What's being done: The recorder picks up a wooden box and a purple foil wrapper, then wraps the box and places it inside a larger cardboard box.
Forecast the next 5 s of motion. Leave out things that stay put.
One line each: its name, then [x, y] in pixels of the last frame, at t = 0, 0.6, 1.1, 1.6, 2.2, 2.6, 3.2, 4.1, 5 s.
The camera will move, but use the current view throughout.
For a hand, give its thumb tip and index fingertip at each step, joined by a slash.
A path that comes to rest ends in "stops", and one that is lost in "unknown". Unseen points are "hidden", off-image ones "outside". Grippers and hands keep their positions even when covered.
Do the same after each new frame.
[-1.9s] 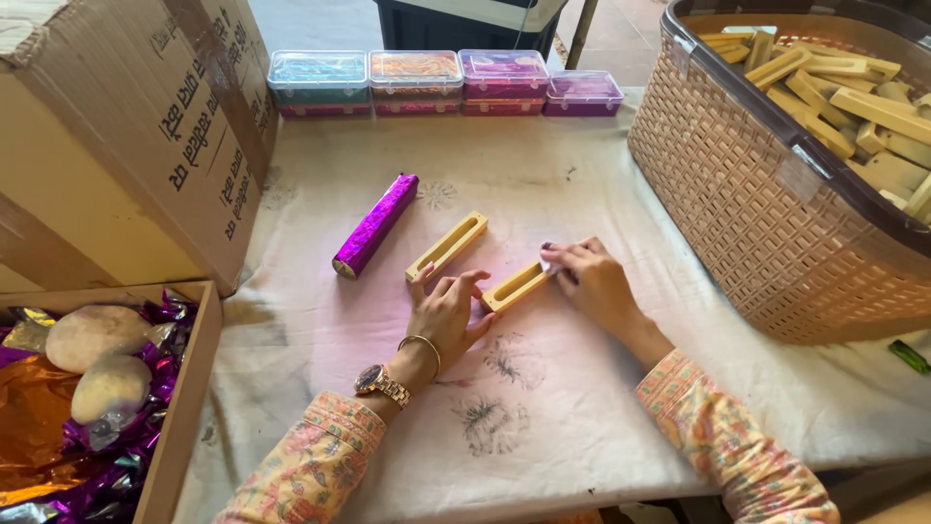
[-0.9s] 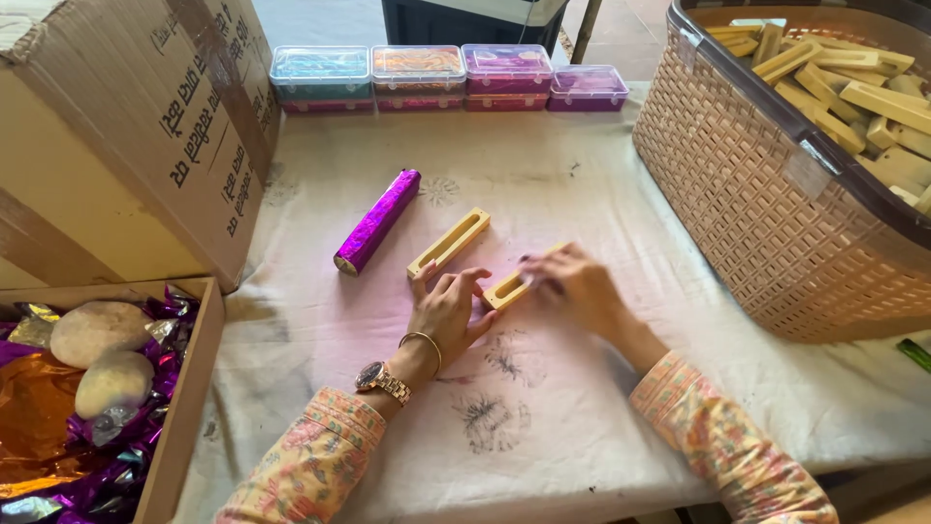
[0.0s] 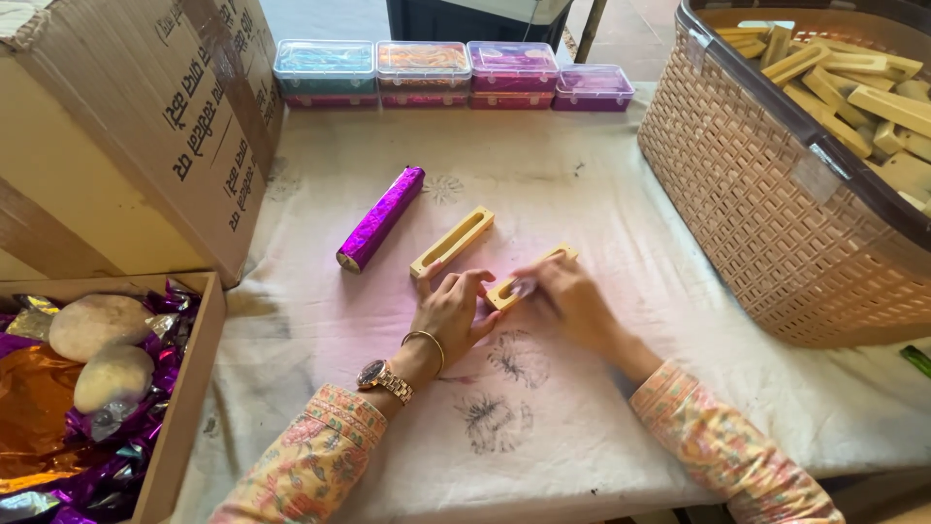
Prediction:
small stained white cloth: [522, 285] [498, 290] [523, 283] [553, 259] [555, 251] [534, 268] [544, 258] [517, 284] [547, 265]
right hand: [531, 291]/[519, 274] [521, 301]/[502, 280] [537, 293]/[520, 274] [559, 272]/[548, 253] [563, 267]/[549, 247] [549, 278]/[527, 260] [559, 271]/[536, 251] [526, 295]/[512, 276] [546, 280]/[540, 264]

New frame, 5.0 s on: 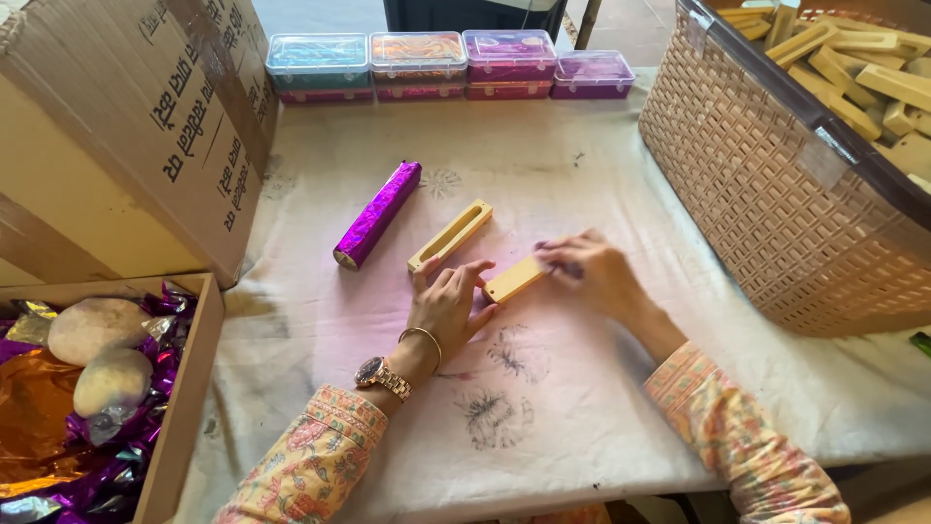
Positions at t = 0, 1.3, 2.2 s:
small stained white cloth: [547, 259] [563, 255] [522, 271]
right hand: [547, 274]/[540, 258] [557, 261]/[553, 248] [528, 286]/[516, 268]

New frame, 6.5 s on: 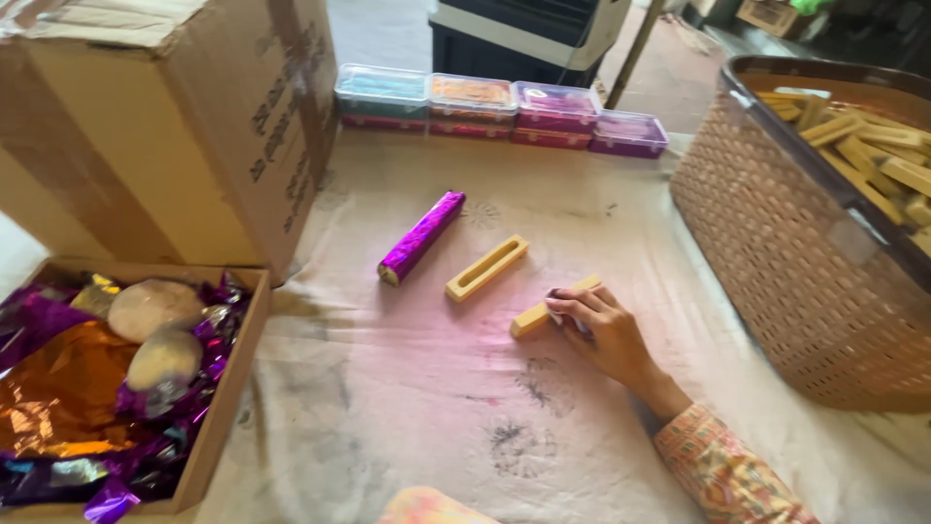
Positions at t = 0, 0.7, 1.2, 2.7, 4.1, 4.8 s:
slotted wooden box: [554, 307] [557, 303] [557, 301] [558, 309] [614, 268] [614, 268]
slotted wooden box: [486, 268] [486, 268] [486, 268] [486, 268] [548, 309] [558, 307]
small stained white cloth: [556, 307] [585, 295] [595, 289] [582, 307] [558, 314] [535, 327]
right hand: [564, 318]/[553, 301] [577, 311]/[569, 290] [582, 299]/[578, 284] [572, 313]/[568, 303] [566, 320]/[559, 298] [547, 339]/[541, 314]

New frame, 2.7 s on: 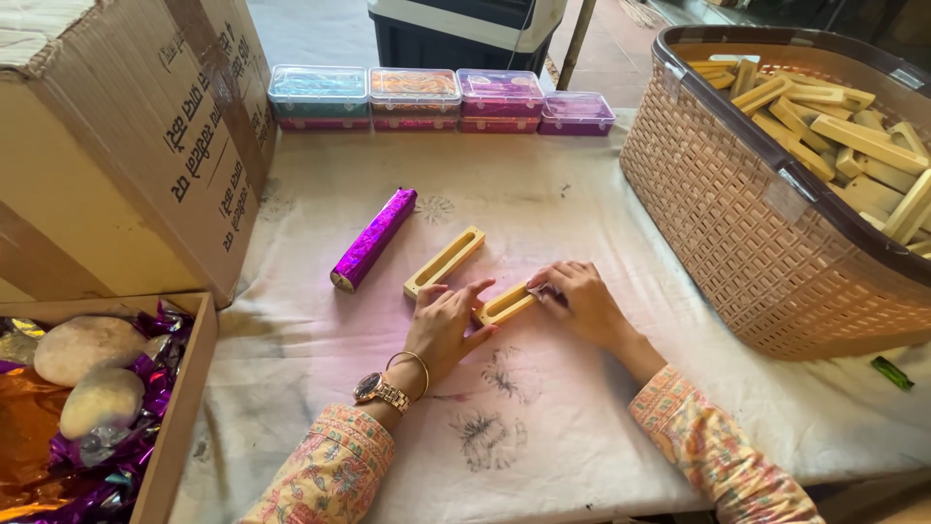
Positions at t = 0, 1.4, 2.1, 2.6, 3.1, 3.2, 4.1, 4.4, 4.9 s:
slotted wooden box: [519, 297] [571, 251] stops
slotted wooden box: [444, 262] [510, 297] [520, 296] stops
small stained white cloth: [544, 293] [521, 302] [498, 317] [493, 314] [496, 304] [485, 308] [530, 290] [522, 289] [508, 300]
right hand: [535, 299]/[530, 289] [529, 307]/[520, 286] [512, 328]/[503, 303] [510, 319]/[499, 295] [517, 312]/[503, 294] [510, 324]/[490, 306] [536, 298]/[527, 288] [529, 304]/[520, 290] [522, 313]/[513, 296]

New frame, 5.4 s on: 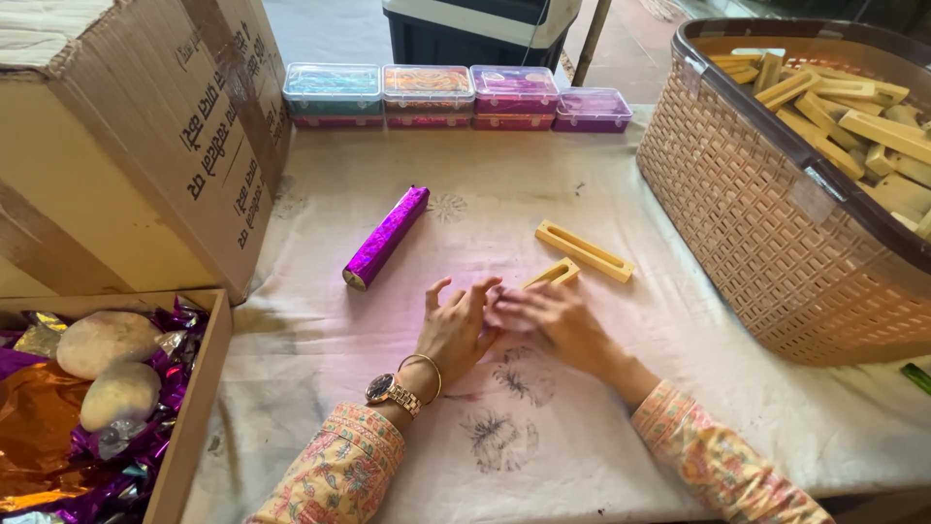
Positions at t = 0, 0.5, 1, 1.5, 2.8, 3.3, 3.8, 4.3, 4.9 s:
small stained white cloth: [498, 306] [498, 304] [507, 306] [515, 303] [530, 291] [519, 302] [502, 312] [495, 307] [502, 311]
right hand: [519, 323]/[502, 305] [517, 326]/[498, 301] [523, 319]/[510, 301] [525, 314]/[513, 302] [539, 296]/[533, 283] [532, 308]/[525, 287] [525, 315]/[504, 302] [515, 326]/[500, 304] [519, 318]/[509, 302]

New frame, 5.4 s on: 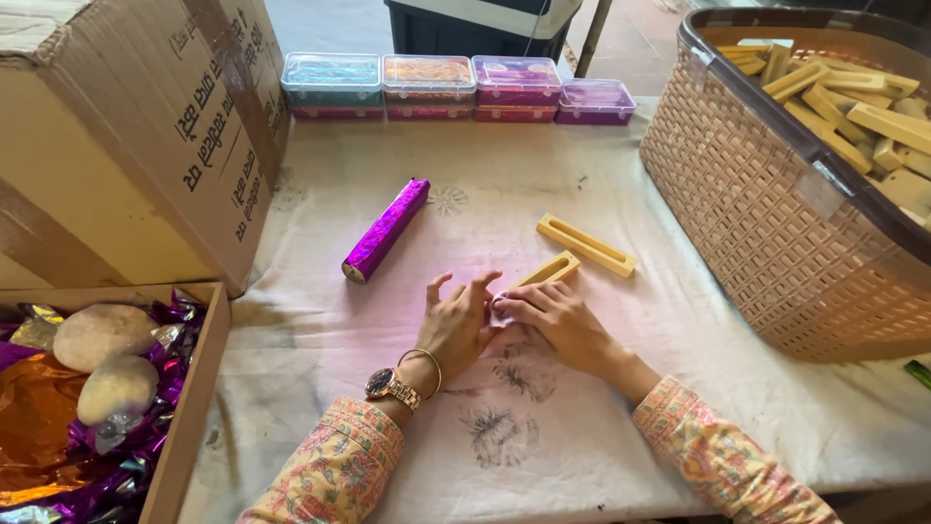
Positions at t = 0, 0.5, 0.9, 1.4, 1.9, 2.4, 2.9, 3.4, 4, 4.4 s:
small stained white cloth: [500, 307] [498, 307] [521, 299] [534, 287] [548, 271] [544, 269] [554, 267] [547, 268] [524, 288] [503, 303]
left hand: [507, 321]/[496, 270] [502, 318]/[496, 268] [502, 319]/[495, 269] [504, 319]/[495, 269] [504, 319]/[494, 269] [503, 319]/[492, 268] [504, 320]/[491, 268] [504, 319]/[494, 270] [504, 315]/[485, 302] [502, 314]/[484, 300]
right hand: [520, 320]/[505, 300] [520, 316]/[503, 294] [537, 305]/[523, 286] [540, 295]/[530, 284] [551, 287]/[539, 272] [556, 287]/[538, 267] [550, 283]/[543, 267] [546, 282]/[541, 254] [536, 295]/[517, 276] [523, 314]/[504, 294]

